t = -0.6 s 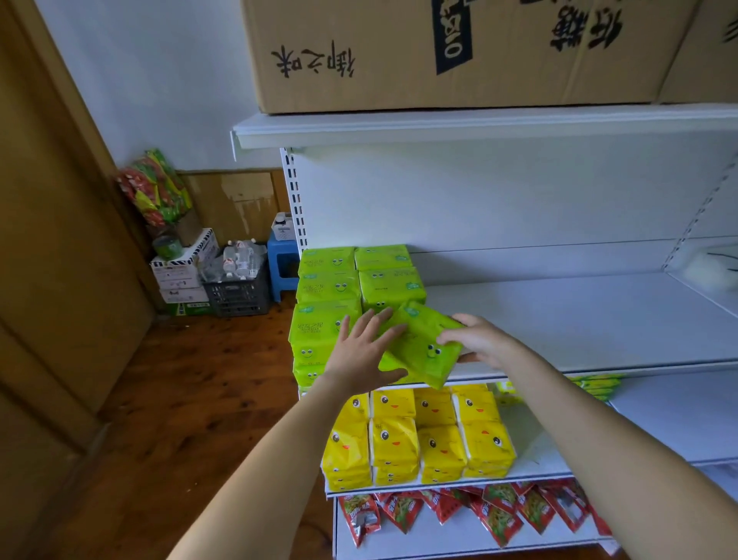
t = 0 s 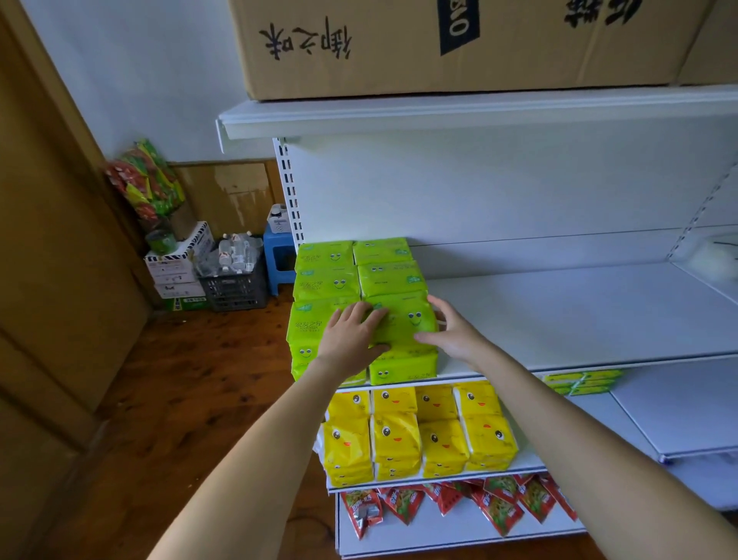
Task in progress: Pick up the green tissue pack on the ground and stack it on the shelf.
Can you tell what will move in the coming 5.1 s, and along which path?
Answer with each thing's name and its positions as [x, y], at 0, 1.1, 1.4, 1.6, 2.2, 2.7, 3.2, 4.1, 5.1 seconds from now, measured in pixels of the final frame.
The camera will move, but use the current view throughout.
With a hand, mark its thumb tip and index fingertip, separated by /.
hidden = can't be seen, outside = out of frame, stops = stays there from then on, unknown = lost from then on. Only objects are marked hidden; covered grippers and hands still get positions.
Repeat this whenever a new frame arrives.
left hand: [389, 341]/[384, 299] [390, 303]/[377, 277] [410, 309]/[387, 281] [420, 335]/[403, 297] [399, 302]/[384, 277] [351, 303]/[328, 283] [353, 285]/[333, 264] [358, 300]/[350, 274] [365, 381]/[355, 320]
right hand: [411, 337]/[425, 297] [412, 288]/[422, 275] [417, 294]/[429, 284] [410, 308]/[417, 312] [417, 285]/[422, 291] [372, 305]/[393, 271] [361, 293]/[372, 262] [366, 309]/[364, 277] [388, 385]/[381, 323]

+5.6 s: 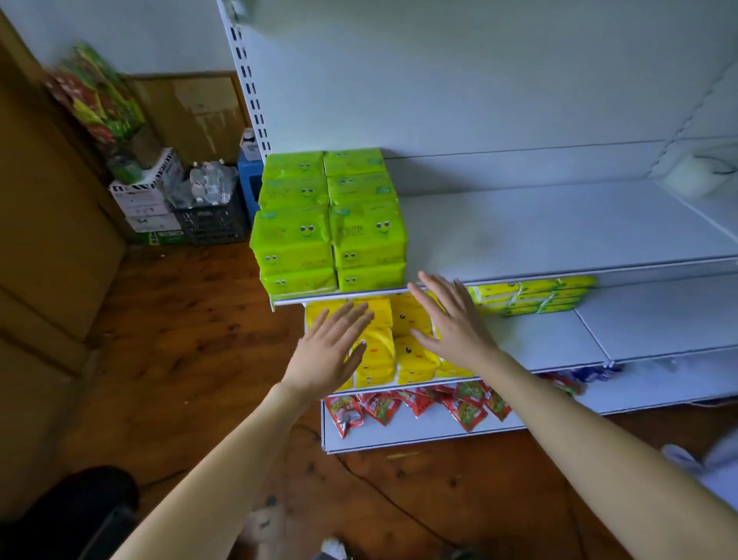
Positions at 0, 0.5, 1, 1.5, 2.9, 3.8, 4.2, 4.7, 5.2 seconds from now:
left hand: [367, 338]/[370, 312] [388, 379]/[381, 344] [351, 378]/[350, 343] [345, 364]/[343, 339] [420, 362]/[421, 334] [348, 322]/[330, 305] [348, 325]/[328, 308] [375, 319]/[355, 300] [379, 320]/[359, 302]
right hand: [410, 328]/[409, 286] [451, 389]/[436, 350] [391, 375]/[389, 340] [370, 359]/[361, 335] [461, 383]/[446, 357] [371, 337]/[371, 311] [359, 335]/[363, 309] [412, 319]/[428, 301] [410, 324]/[428, 306]

